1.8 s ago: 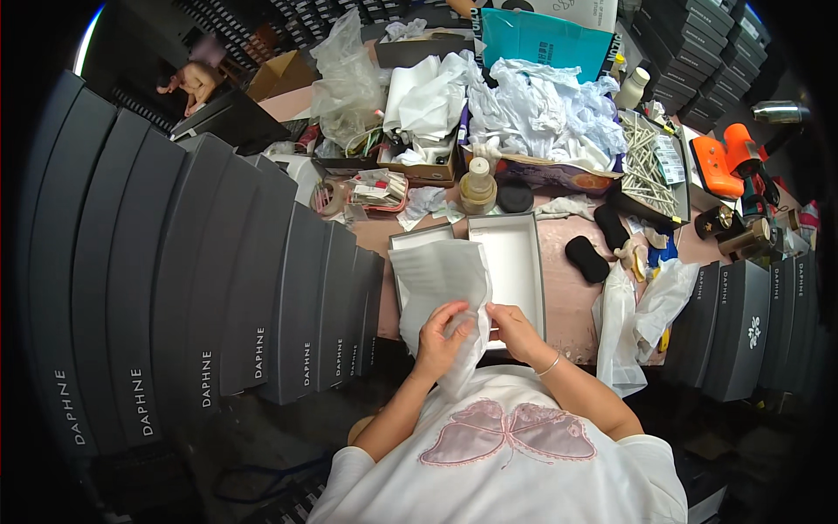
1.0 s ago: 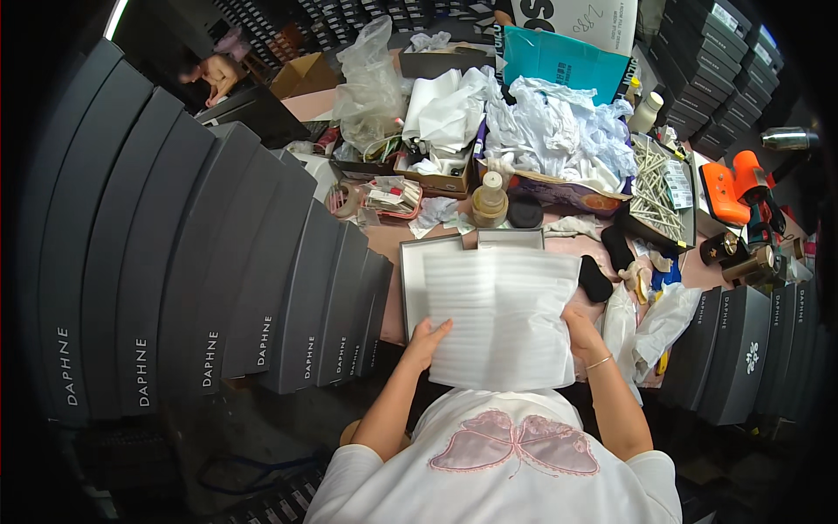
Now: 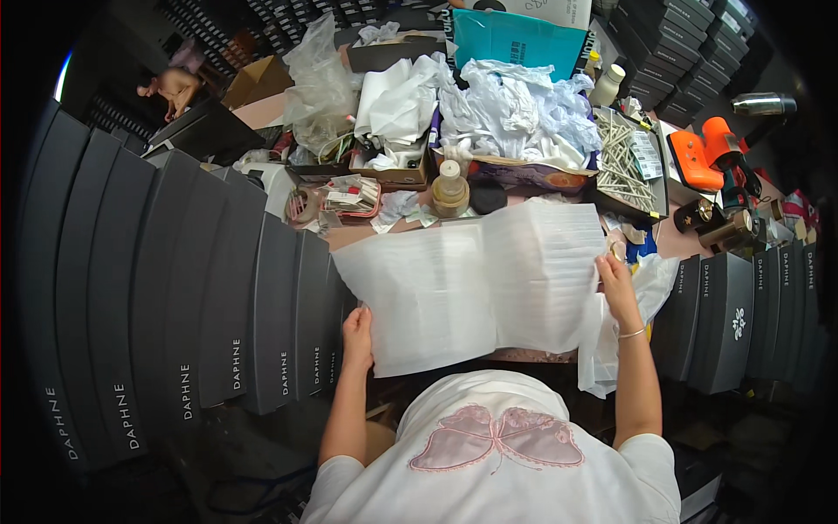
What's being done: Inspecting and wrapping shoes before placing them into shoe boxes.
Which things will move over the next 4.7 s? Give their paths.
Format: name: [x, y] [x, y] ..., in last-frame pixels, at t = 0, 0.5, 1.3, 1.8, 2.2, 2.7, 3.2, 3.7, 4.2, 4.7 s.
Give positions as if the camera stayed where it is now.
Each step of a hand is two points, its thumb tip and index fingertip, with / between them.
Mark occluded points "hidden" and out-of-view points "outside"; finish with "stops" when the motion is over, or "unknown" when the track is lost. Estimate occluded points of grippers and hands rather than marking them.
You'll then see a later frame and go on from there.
white foam wrapping sheet: [478, 288] [488, 271] [440, 287] [441, 290] [461, 290] [483, 277] [486, 274] [486, 272] [487, 275] [496, 275]
shoe in white dust bag: [598, 343] [598, 343] [584, 271] [475, 300] [475, 300] [475, 300] [464, 279] [484, 324] [471, 323] hidden
shoe in white dust bag: [655, 288] [655, 288] [655, 288] [655, 288] [655, 288] [655, 288] [655, 288] [655, 288] [647, 301] [648, 273]
left hand: [369, 308]/[377, 309] [495, 325]/[490, 290] [507, 328]/[505, 297] [394, 344]/[362, 322] [415, 325]/[420, 322] [410, 322]/[414, 321] [419, 305]/[423, 298] [483, 308]/[479, 285] [486, 307]/[483, 275] [541, 257]/[554, 272]
right hand: [600, 257]/[594, 268] [607, 259]/[605, 268] [577, 317]/[584, 287] [505, 295]/[520, 270] [467, 334]/[459, 316] [566, 298]/[572, 298] [465, 318]/[478, 285] [612, 345]/[633, 316] [649, 351]/[655, 328] [620, 301]/[614, 279]

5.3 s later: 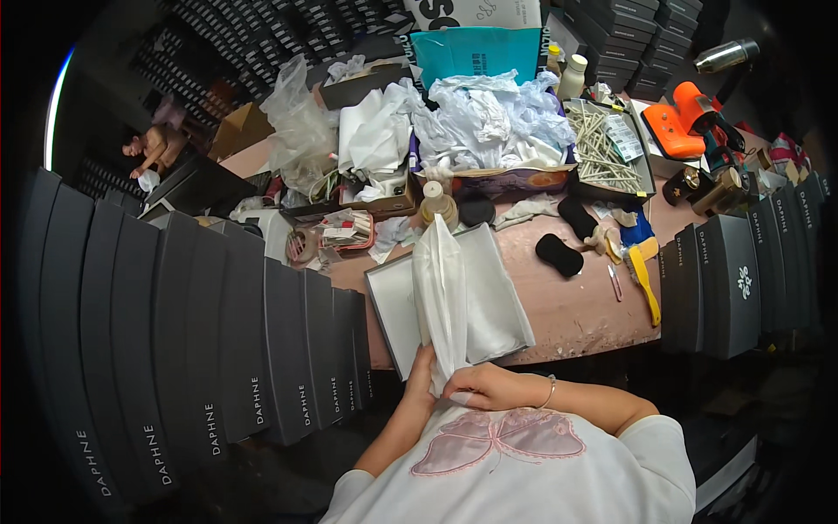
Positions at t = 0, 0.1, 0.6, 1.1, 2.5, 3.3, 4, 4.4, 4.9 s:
white foam wrapping sheet: [492, 296] [492, 296] [492, 296] [492, 296] [492, 296] [492, 296] [492, 296] [492, 296] [504, 276]
shoe in white dust bag: [441, 299] [454, 304] [464, 290] [483, 273] [494, 269] [500, 252] [448, 305] stops
small white and blue tag: hidden hidden hidden hidden hidden [598, 210] [469, 292] [466, 293] [469, 285]
left hand: [432, 344]/[449, 339] [441, 355]/[452, 347] [440, 275]/[430, 253] [496, 299]/[482, 293] [478, 303]/[472, 300] [505, 313]/[486, 306] [488, 329]/[466, 311] [470, 311]/[453, 298] [447, 336]/[441, 334]
right hand: [459, 402]/[447, 397] [464, 405]/[452, 402] [478, 335]/[479, 305] [614, 273]/[611, 265] [619, 258]/[626, 252] [589, 218]/[594, 208] [485, 283]/[492, 284] [526, 237]/[522, 239] [523, 296]/[521, 291]

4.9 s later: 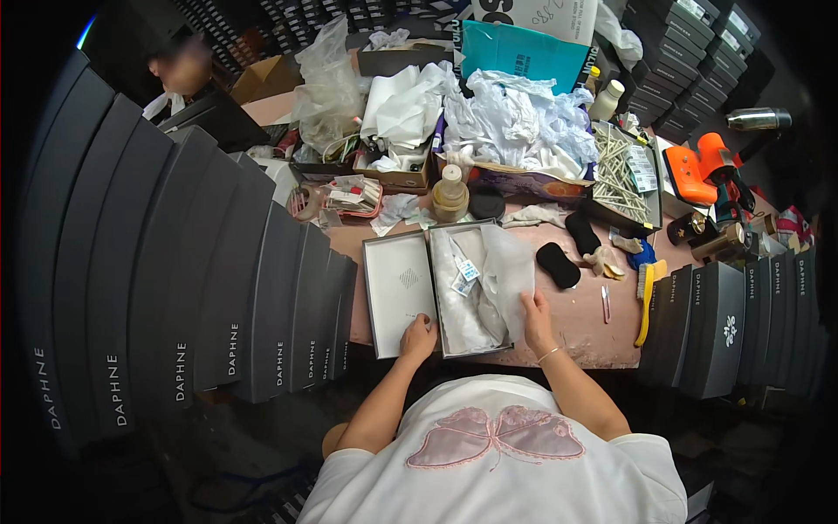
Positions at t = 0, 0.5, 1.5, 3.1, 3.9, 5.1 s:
white foam wrapping sheet: [505, 272] [470, 268] hidden hidden hidden hidden
gray shoe box base: [471, 290] [471, 290] [429, 334] [614, 338] stops
gray shoe box lid: [399, 292] [396, 292] [467, 287] [636, 334] stops
yellow oval sponge: [657, 270] [657, 270] [657, 270] [602, 268] [517, 206] [517, 206]
left hand: [432, 323]/[426, 319] [436, 321]/[421, 294] [437, 308]/[440, 308] [584, 373]/[582, 354] [493, 348]/[488, 340] [369, 358]/[389, 321]
right hand: [517, 297]/[516, 291] [468, 327]/[460, 295] [484, 295]/[492, 287] [610, 266]/[613, 259] [524, 189]/[524, 164] [514, 388]/[476, 374]

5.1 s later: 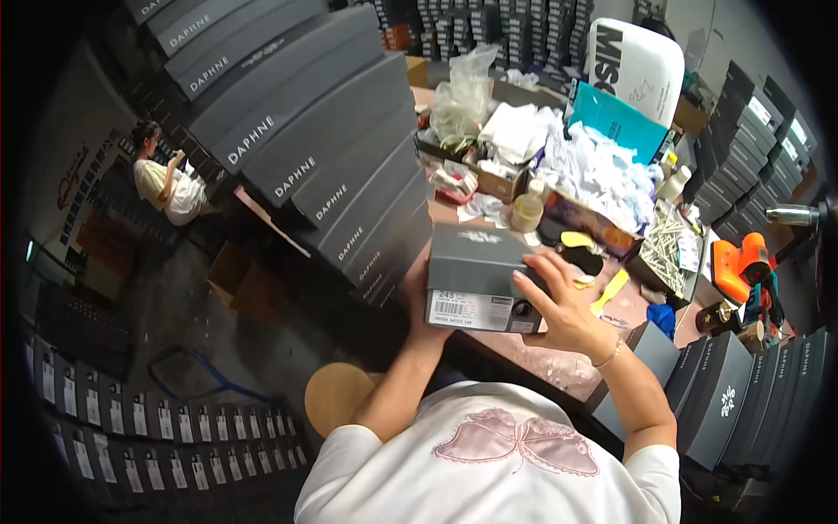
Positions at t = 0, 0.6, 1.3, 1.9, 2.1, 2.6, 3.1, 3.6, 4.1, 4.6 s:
gray shoe box base: [482, 310] [461, 300] [516, 349] [544, 291] stops
gray shoe box lid with green sticker: [482, 255] [467, 283] [537, 292] [457, 265] stops
cream pointed high-heel shoe: hidden hidden hidden [547, 329] [554, 303] [468, 321] [485, 290] [492, 298] [490, 308] [486, 301]
crumpled white paper wad: hidden hidden hidden [553, 249] [553, 249] [553, 249] [553, 249] [553, 249] [548, 271] [540, 295]
white toe insert card: hidden hidden hidden hidden hidden [512, 235] [512, 235] [507, 254] stops
left hand: [428, 266]/[454, 251] [439, 286]/[444, 291] [503, 289]/[508, 298] [515, 345]/[525, 330] [507, 337]/[516, 326] [511, 285]/[521, 316] [477, 261]/[501, 282] [478, 272]/[501, 284] [488, 306]/[493, 298] [489, 289]/[490, 289]
right hand: [530, 334]/[513, 278] [500, 328]/[504, 311] [567, 308]/[553, 317] [548, 308]/[550, 290] [565, 298]/[569, 287] [501, 313]/[499, 304] [523, 305]/[543, 284] [499, 288]/[509, 284] [528, 299]/[536, 291] [532, 322]/[538, 309]

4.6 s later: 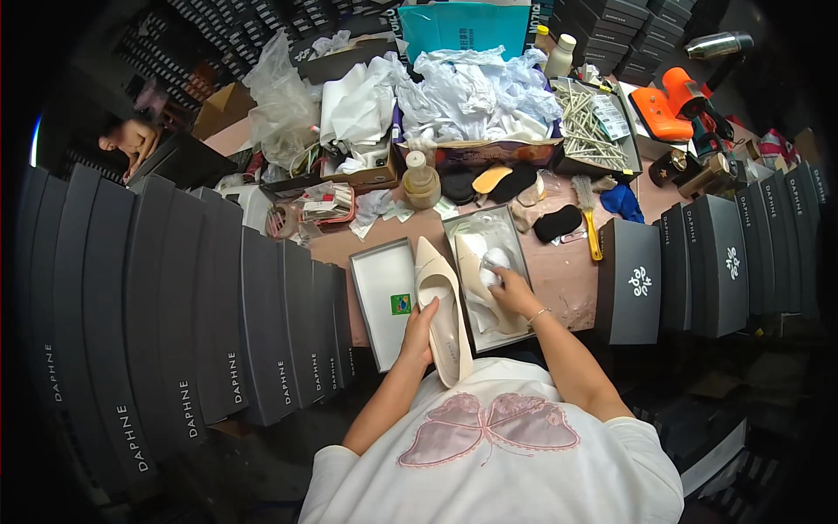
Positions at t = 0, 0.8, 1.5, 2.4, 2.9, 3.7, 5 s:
cream pointed high-heel shoe: [441, 310] [451, 301] [459, 306] [385, 278] stops
cream pointed high-heel shoe: [477, 278] [477, 278] [477, 278] [484, 261] [447, 287] [481, 300] [473, 301]
crumpled white paper wad: [491, 275] [475, 286] [450, 286] hidden hidden hidden hidden
white toe insert card: [475, 245] [475, 245] [475, 245] [475, 245] [475, 245] hidden [453, 301]
left hand: [435, 299]/[436, 293] [441, 296]/[432, 287] [455, 305]/[445, 290] [451, 287]/[469, 287] [401, 291]/[451, 290] [433, 299]/[446, 295] [427, 295]/[460, 287]
right hand: [495, 288]/[492, 270] [485, 292]/[487, 278] [460, 301]/[454, 277] [473, 329]/[478, 314] [483, 276]/[478, 258] [438, 298]/[443, 287] [479, 320]/[471, 305]

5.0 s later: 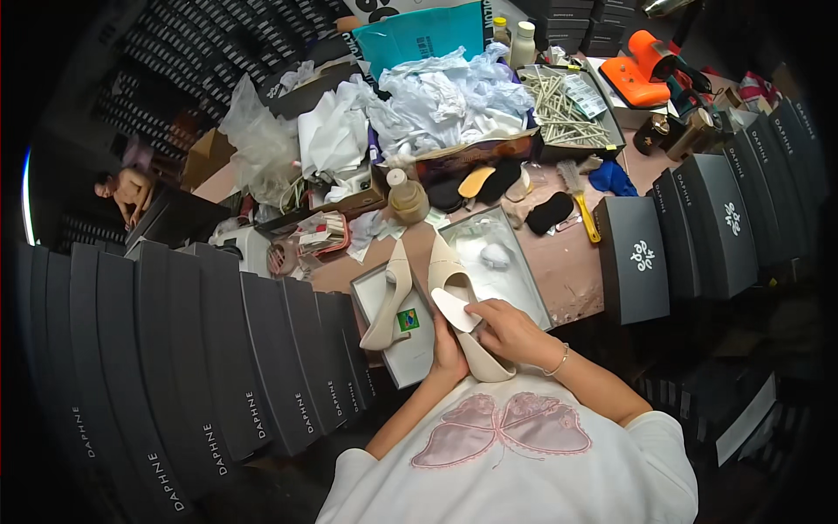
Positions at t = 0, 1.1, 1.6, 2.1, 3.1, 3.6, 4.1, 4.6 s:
cream pointed high-heel shoe: [389, 296] [389, 296] [389, 296] [389, 296] [416, 287] [466, 319] [463, 306] [468, 314]
cream pointed high-heel shoe: [463, 310] [459, 309] [471, 308] [411, 317] [534, 285] [525, 301] stops
crumpled white paper wad: [495, 257] [464, 303] [460, 281] hidden hidden hidden hidden hidden
white toe insert card: [456, 309] [447, 292] hidden hidden hidden hidden hidden hidden
left hand: [430, 307]/[463, 293] [425, 304]/[464, 293] [475, 320]/[490, 313] [415, 318]/[440, 327] [429, 324]/[431, 301] [448, 358]/[487, 337] [445, 332]/[482, 324] [446, 333]/[486, 330]
right hand: [484, 323]/[474, 310] [477, 314]/[462, 287] [465, 290]/[463, 262] [499, 308]/[495, 281] [531, 293]/[508, 306] [518, 318]/[503, 336] [514, 311]/[500, 330] [517, 312]/[499, 324]

